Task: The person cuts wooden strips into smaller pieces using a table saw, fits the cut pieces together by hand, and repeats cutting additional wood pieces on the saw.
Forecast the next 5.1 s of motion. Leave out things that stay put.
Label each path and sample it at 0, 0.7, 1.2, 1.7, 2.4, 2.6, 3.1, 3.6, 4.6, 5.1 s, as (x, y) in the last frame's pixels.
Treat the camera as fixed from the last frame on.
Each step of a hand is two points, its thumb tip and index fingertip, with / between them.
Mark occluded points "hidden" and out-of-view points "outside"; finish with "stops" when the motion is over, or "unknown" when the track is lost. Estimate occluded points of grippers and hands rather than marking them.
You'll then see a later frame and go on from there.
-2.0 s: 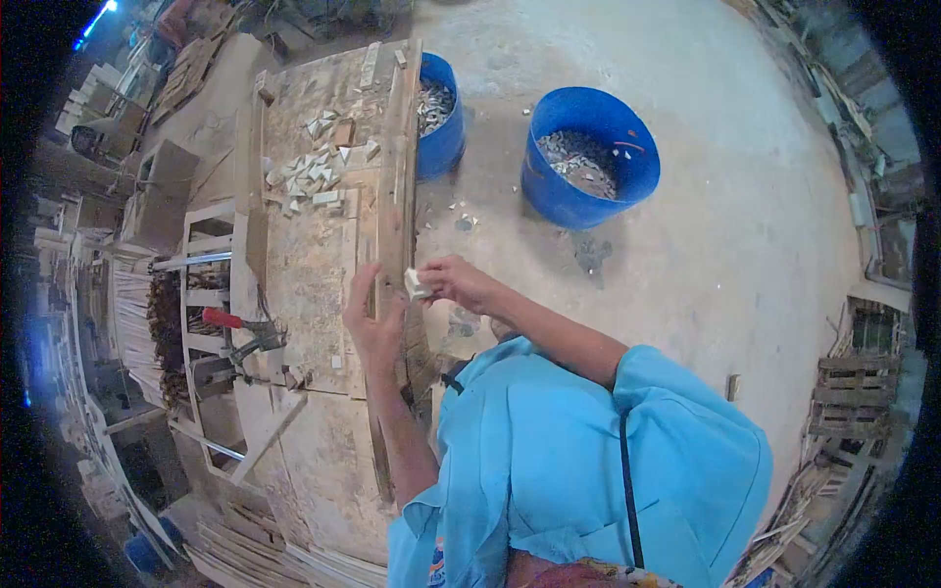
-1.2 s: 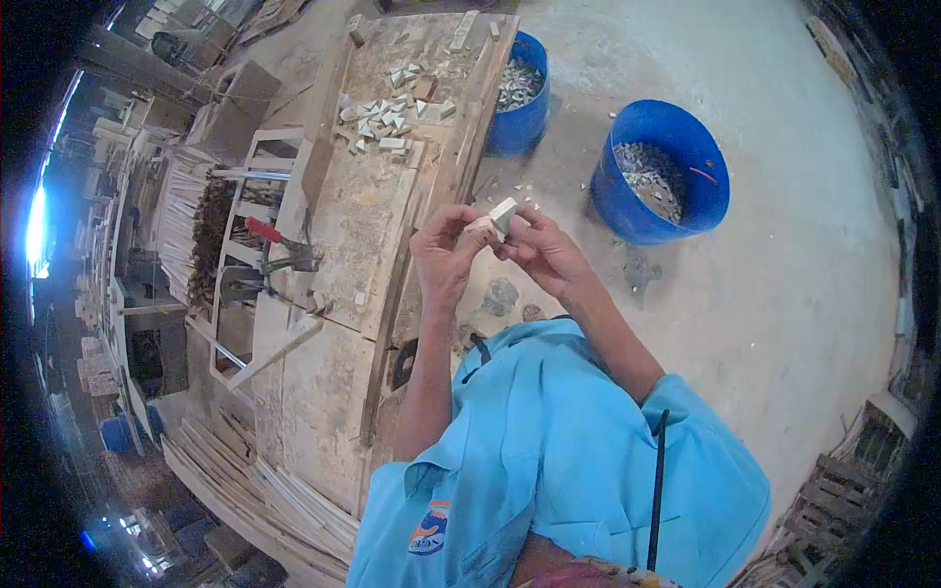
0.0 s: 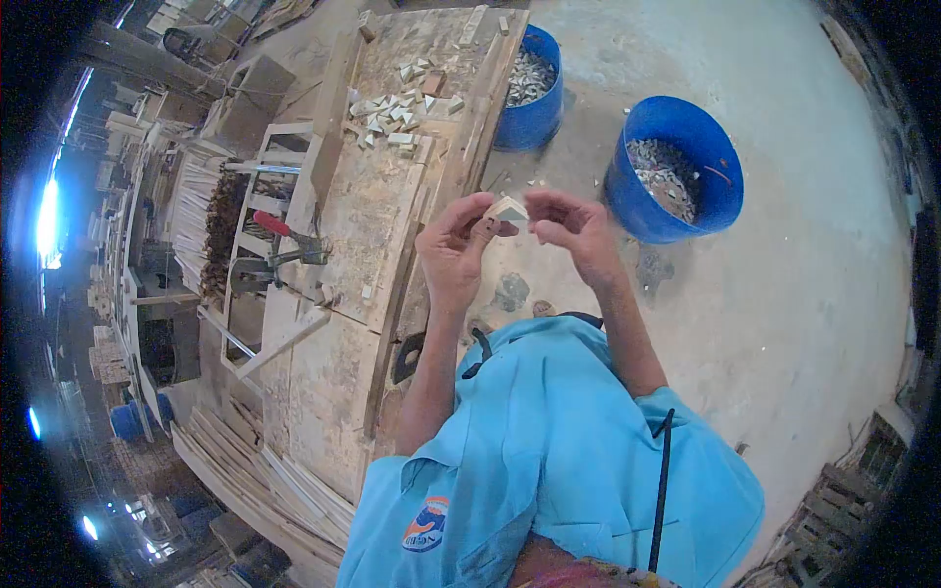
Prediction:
pale wooden strip: hidden hidden hidden hidden hidden hidden (303, 488) (302, 481) (258, 347) (279, 334)
left hand: (496, 220)/(493, 198) (519, 229)/(508, 203) (507, 230)/(501, 207) (431, 188)/(436, 181) (491, 361)/(493, 334) (437, 405)/(436, 375) (328, 489)/(324, 496) (336, 491)/(332, 494) (262, 336)/(263, 330) (290, 314)/(290, 312)
right hand: (539, 222)/(530, 200) (539, 220)/(527, 227) (527, 238)/(521, 212) (543, 246)/(537, 237) (420, 562)/(403, 565) outside (306, 586)/outside (322, 490)/(320, 487) (355, 409)/(355, 404) (340, 391)/(340, 386)

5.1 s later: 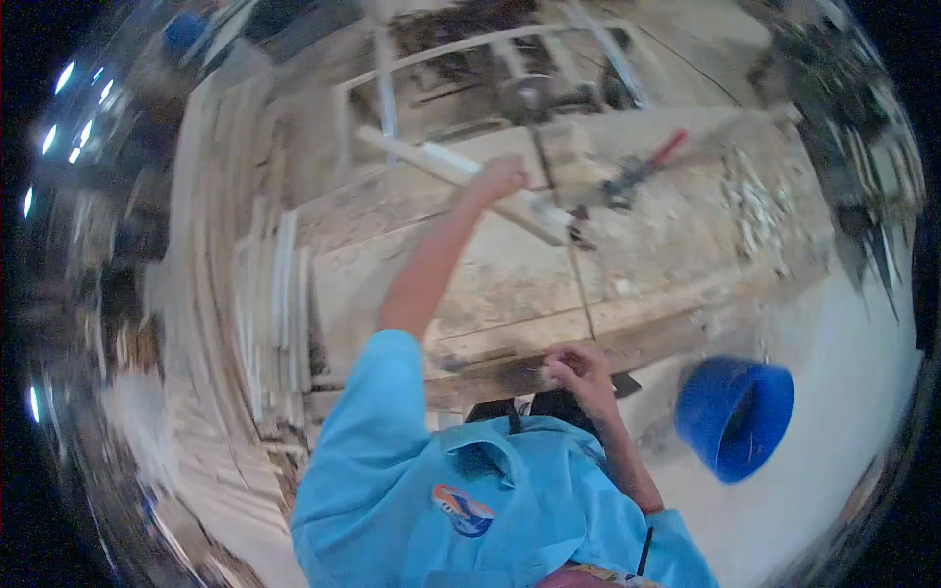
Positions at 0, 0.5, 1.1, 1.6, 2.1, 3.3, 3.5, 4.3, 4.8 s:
pale wooden strip: (285, 287) (287, 273) (291, 284) (377, 329) (477, 191) (501, 180) (494, 174) (477, 169) (487, 171)
red-handled toggle clamp: (641, 171) (641, 171) (641, 171) (641, 171) (641, 171) (641, 171) (641, 171) (641, 184) (624, 185)
left hand: (518, 182)/(518, 180) (298, 248)/(280, 246) (286, 285)/(276, 277) (386, 334)/(395, 318) (505, 202)/(505, 199) (489, 163)/(484, 158) (541, 204)/(544, 201) (544, 204)/(544, 201) (540, 357)/(537, 325)
right hand: (553, 365)/(551, 355) (511, 366)/(512, 358) (455, 376)/(453, 366) (436, 318)/(439, 297) (553, 236)/(557, 225) (568, 212)/(571, 204) (619, 219)/(628, 211) (667, 153)/(662, 164) (650, 273)/(647, 268)

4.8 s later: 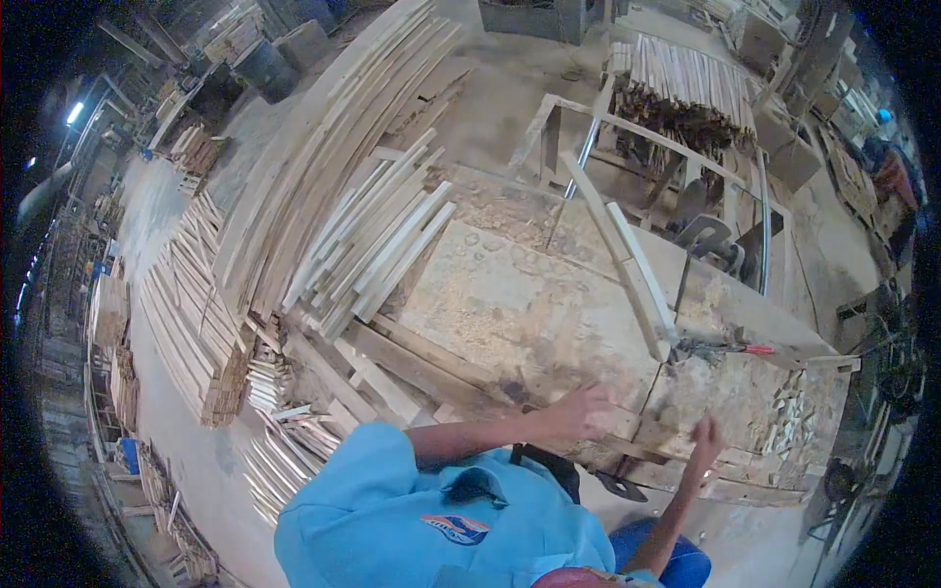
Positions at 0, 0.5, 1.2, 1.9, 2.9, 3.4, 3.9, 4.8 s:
thin white wooden strip: hidden hidden hidden hidden (321, 257) (347, 214) (358, 209) (406, 241)
left hand: (601, 433)/(615, 408) (583, 446)/(596, 418) (580, 443)/(592, 418) (581, 451)/(589, 419) (393, 231)/(386, 230) (369, 204)/(365, 206) (327, 243)/(329, 244) (605, 304)/(612, 285)
right hand: (705, 421)/(704, 416) (606, 494)/(619, 492) (601, 493)/(612, 495) (601, 489)/(615, 488) (619, 494)/(626, 498) (624, 477)/(625, 489) (683, 432)/(686, 433) (766, 338)/(763, 342)

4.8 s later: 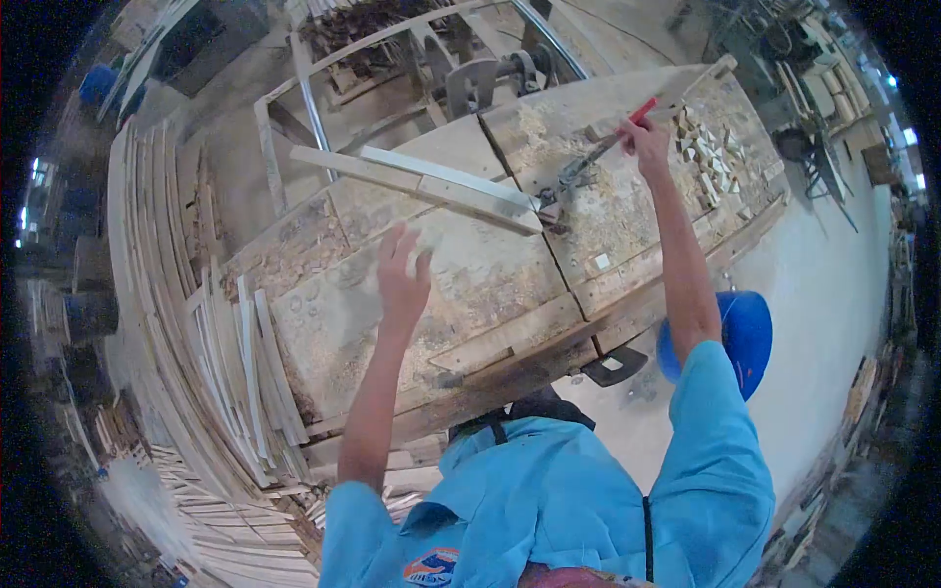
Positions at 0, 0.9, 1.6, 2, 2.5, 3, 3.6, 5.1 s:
pale wooden strip: (447, 181) (450, 182) (441, 180) (437, 181) (433, 182) (458, 220) (597, 309) (449, 178)
pale wooden strip: (448, 173) (453, 175) (445, 173) (445, 175) (446, 177) (489, 227) (643, 333) (595, 332)
small wood offcuts: (526, 203) (526, 203) (533, 201) (525, 202) (526, 189) (682, 282) hidden hidden
left hand: (427, 255)/(416, 232) (501, 201)/(508, 181) (502, 203)/(503, 183) (503, 200)/(496, 183) (509, 204)/(507, 182) (498, 259)/(489, 242) (650, 368)/(647, 359) (505, 194)/(511, 189)
right hand: (622, 120)/(623, 125) (622, 120)/(625, 120) (535, 199)/(537, 199) (528, 206)/(532, 200) (525, 199)/(537, 191) (682, 296)/(689, 292) (666, 373)/(661, 346) (665, 309)/(656, 299)

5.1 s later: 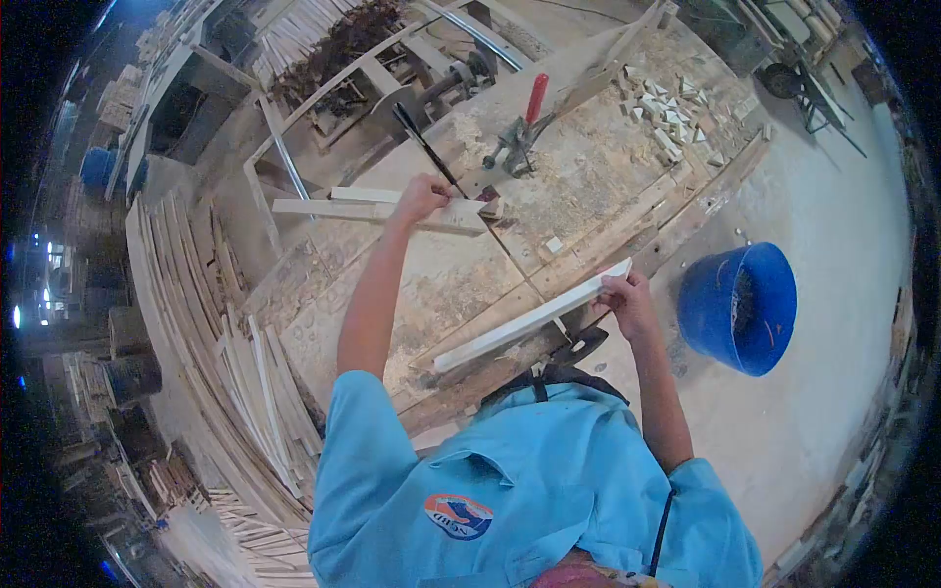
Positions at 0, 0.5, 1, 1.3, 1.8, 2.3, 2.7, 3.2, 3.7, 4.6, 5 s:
pale wooden strip: (535, 316) (477, 218) (398, 188) (390, 195) (389, 194) (390, 194) (395, 197) stops
red-handled toggle clamp: (522, 131) (522, 131) (522, 131) (522, 131) (522, 131) (522, 131) (522, 131) (522, 131) (525, 133) (519, 154) (519, 155)
left hand: (445, 202)/(450, 196) (399, 232)/(405, 224) (331, 184)/(334, 181) (325, 184)/(327, 182) (331, 187)/(330, 182) (333, 188)/(332, 185) (338, 187)/(336, 184) (423, 197)/(422, 195) (443, 202)/(447, 198) (469, 271)/(458, 250) (529, 342)/(509, 317)
right hand: (608, 280)/(601, 272) (543, 210)/(538, 204) (471, 187)/(474, 181) (449, 195)/(451, 190) (448, 196)/(452, 191) (447, 195)/(451, 189) (453, 199)/(458, 195) (513, 190)/(520, 178) (544, 71)/(544, 69) (555, 114)/(555, 115) (586, 379)/(577, 357)

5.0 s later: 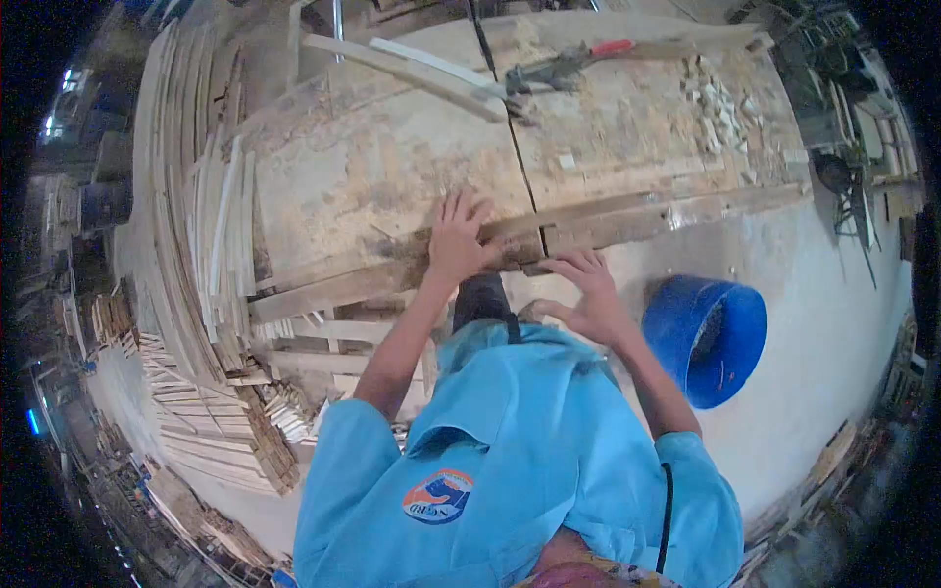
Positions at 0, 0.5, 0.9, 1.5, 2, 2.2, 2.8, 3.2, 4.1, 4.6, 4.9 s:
pale wooden strip: (437, 68) (437, 68) (437, 68) (437, 68) (437, 68) (437, 68) (437, 68) (424, 58) (466, 94) (519, 162) (514, 173)
pale wooden strip: (438, 62) (438, 62) (438, 62) (438, 62) (438, 62) (438, 62) (438, 62) (425, 54) (477, 94) (531, 160) (523, 172)
red-handled toggle clamp: (569, 65) (569, 65) (569, 65) (569, 65) (569, 65) (569, 65) (579, 39) stops
wooden sliding saw table: (509, 144) (510, 148) (515, 173) (506, 148) (504, 133) stops
small wood offcuts: hidden hidden hidden hidden hidden hidden (508, 88) (509, 81) (666, 67) hidden hidden
left hand: (501, 239)/(491, 204) (503, 239)/(492, 202) (508, 217)/(495, 182) (497, 224)/(486, 188) (487, 239)/(480, 202) (490, 237)/(482, 197) (483, 205)/(480, 163) (466, 84)/(474, 68) (496, 113)/(499, 91) (535, 172)/(533, 151) (501, 172)/(502, 171)
right hand: (549, 292)/(550, 262) (536, 279)/(546, 271) (537, 258)/(552, 243) (525, 256)/(545, 246) (575, 175)/(573, 189) (623, 64)/(615, 68) (604, 15)/(610, 20) (507, 91)/(513, 92) (668, 73)/(655, 68) (558, 153)/(555, 157) (554, 172)/(552, 173)

